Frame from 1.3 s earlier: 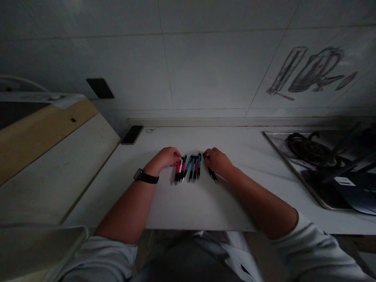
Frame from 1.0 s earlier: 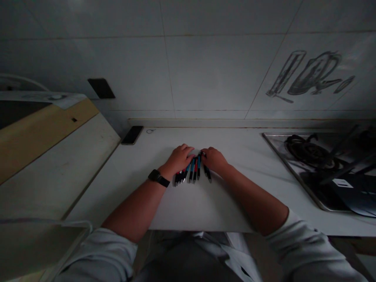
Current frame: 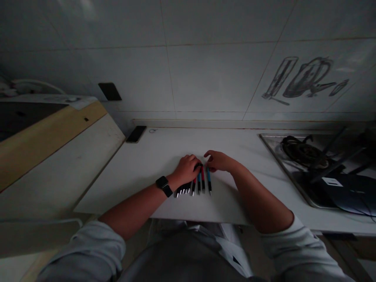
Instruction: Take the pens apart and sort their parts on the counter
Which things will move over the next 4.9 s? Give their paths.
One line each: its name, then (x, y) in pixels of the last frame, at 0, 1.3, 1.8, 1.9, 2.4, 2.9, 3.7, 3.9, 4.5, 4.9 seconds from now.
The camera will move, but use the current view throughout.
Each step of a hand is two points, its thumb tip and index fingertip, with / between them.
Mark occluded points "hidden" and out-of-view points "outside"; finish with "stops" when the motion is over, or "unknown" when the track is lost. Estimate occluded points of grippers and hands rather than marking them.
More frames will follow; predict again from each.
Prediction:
blue pen barrel: (208, 175) (191, 147) (194, 147) (194, 148) (193, 146) (193, 147) (193, 148) (193, 148) (188, 146) (187, 151)
black pen grip: (210, 187) (199, 149) (203, 147) (203, 148) (202, 147) (201, 149) (202, 150) (203, 151) (213, 152) (213, 153)
left hand: (200, 167)/(201, 165) (186, 144)/(184, 144) (188, 150)/(188, 148) (188, 149)/(187, 148) (187, 148)/(186, 148) (186, 147)/(186, 147) (187, 147)/(186, 147) (188, 148)/(187, 148) (183, 144)/(182, 144) (187, 149)/(186, 148)
right hand: (206, 166)/(203, 159) (202, 151)/(201, 152) (207, 145)/(207, 153) (206, 146)/(206, 153) (205, 150)/(205, 148) (204, 149)/(204, 153) (203, 153)/(203, 151) (202, 153)/(201, 151) (210, 154)/(208, 154) (210, 154)/(209, 154)

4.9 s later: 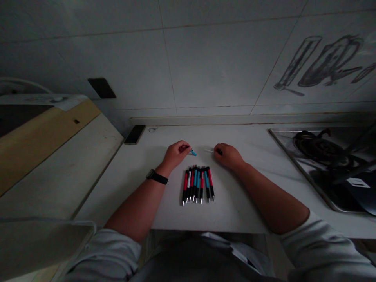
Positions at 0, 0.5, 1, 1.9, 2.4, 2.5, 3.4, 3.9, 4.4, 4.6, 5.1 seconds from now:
blue pen barrel: (192, 152) (191, 151) (176, 146) (151, 167) (153, 169) (153, 169) (156, 166) stops
black pen grip: (219, 152) (219, 152) (219, 151) (215, 150) (211, 150) (211, 151) (195, 150) (196, 151) (189, 148) stops
thin white ink refill: (210, 150) (210, 151) (209, 150) (217, 138) (219, 141) (219, 141) (218, 144) (223, 139) (223, 139) (221, 139) (220, 140)
left hand: (191, 149)/(190, 148) (192, 148)/(192, 147) (174, 137)/(172, 137) (159, 160)/(156, 160) unknown
right hand: (216, 153)/(215, 154) (215, 153)/(214, 153) (215, 153)/(214, 153) (215, 144)/(215, 145) (214, 147)/(216, 147) (213, 147)/(216, 147) (217, 143)/(220, 144) (220, 139)/(222, 140) (223, 142)/(223, 139) (222, 144)/(222, 141) (222, 146)/(221, 143)

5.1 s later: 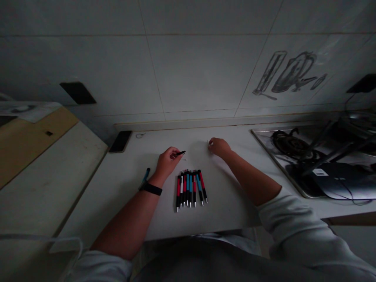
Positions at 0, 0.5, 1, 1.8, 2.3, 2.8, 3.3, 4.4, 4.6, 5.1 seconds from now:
black pen grip: (181, 153) (179, 149) (174, 146) (176, 146) (176, 147) (178, 147) (178, 147) (189, 157) (189, 157) (191, 155)
small dark pen plunger: hidden (184, 149) (195, 144) stops
left hand: (181, 155)/(179, 153) (182, 152)/(178, 151) (177, 149)/(174, 148) (177, 149)/(176, 148) (178, 150)/(176, 150) (179, 151)/(177, 151) (179, 151)/(177, 150) (188, 160)/(187, 158) (188, 160)/(187, 158) (186, 157)/(186, 155)
right hand: (211, 147)/(210, 145) (185, 152)/(183, 149) (196, 143)/(195, 143) (189, 161)/(186, 159) (220, 138)/(218, 138) (218, 141)/(216, 141) (215, 145)/(210, 143) (194, 159)/(194, 159) (193, 159)/(193, 160) (196, 154)/(197, 160)

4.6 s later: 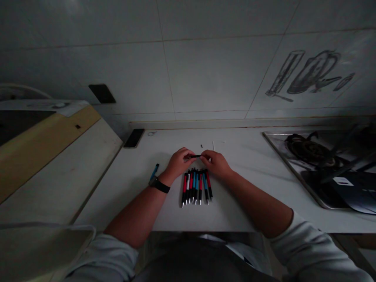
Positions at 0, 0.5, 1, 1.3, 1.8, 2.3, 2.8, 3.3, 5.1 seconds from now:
black pen grip: (196, 156) (199, 154) (198, 155) (198, 155) (198, 156) (198, 155) (198, 157) (199, 157) (174, 145)
silver pen tip: hidden (194, 154) hidden hidden hidden hidden (162, 143) hidden hidden
left hand: (196, 159)/(195, 157) (193, 156)/(193, 154) (194, 155)/(194, 159) (194, 155)/(193, 159) (194, 154)/(193, 158) (171, 142)/(171, 143) (160, 145)/(162, 146) (179, 156)/(184, 146) (175, 150)/(175, 141)
right hand: (200, 158)/(200, 160) (204, 153)/(204, 160) (202, 156)/(202, 157) (202, 156)/(202, 156) (202, 155)/(201, 158) (203, 157)/(202, 154) (202, 159)/(199, 156) (203, 156)/(200, 154) (216, 146)/(216, 139)

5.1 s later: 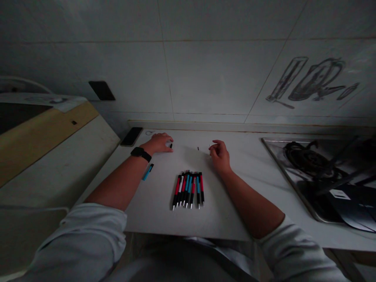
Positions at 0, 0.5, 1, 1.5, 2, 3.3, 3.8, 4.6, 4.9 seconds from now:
red pen barrel: (201, 183) (201, 183) (201, 183) (201, 183) (201, 183) (207, 178) (189, 158) stops
black pen grip with refill: (203, 197) (203, 197) (203, 197) (203, 197) (203, 197) (214, 191) (201, 162) (201, 156) (200, 157)
left hand: (172, 150)/(173, 142) (199, 151)/(200, 146) (196, 150)/(198, 150) (195, 150)/(198, 150) (186, 146)/(188, 143) (186, 163)/(189, 160) (185, 158)/(186, 156) (182, 154)/(182, 154) (182, 154)/(182, 154)
right hand: (213, 149)/(213, 142) (213, 154)/(209, 150) (209, 155)/(205, 154) (209, 154)/(206, 153) (212, 154)/(207, 152) (205, 173)/(203, 164) (199, 162)/(198, 156) (203, 157)/(201, 155) (201, 159)/(202, 157)

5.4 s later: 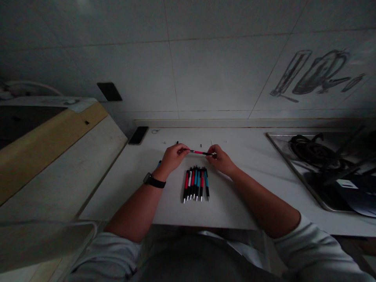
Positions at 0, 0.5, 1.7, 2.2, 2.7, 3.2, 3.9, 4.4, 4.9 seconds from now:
red pen barrel: (197, 152) (198, 153) (187, 155) (186, 155) (178, 146) (162, 165) (161, 170) (156, 169) (158, 164)
left hand: (189, 151)/(189, 151) (190, 152)/(190, 151) (184, 149)/(184, 149) (187, 153)/(188, 153) (175, 142)/(177, 142) (167, 155)/(164, 155) (166, 162)/(165, 162) (161, 163)/(160, 162) (193, 160)/(193, 155)
right hand: (206, 156)/(207, 152) (205, 158)/(206, 156) (213, 156)/(211, 156) (211, 157)/(210, 157) (210, 158)/(208, 158) (210, 159)/(208, 159) (210, 159)/(208, 159) (209, 159)/(207, 159) (205, 161)/(203, 161)

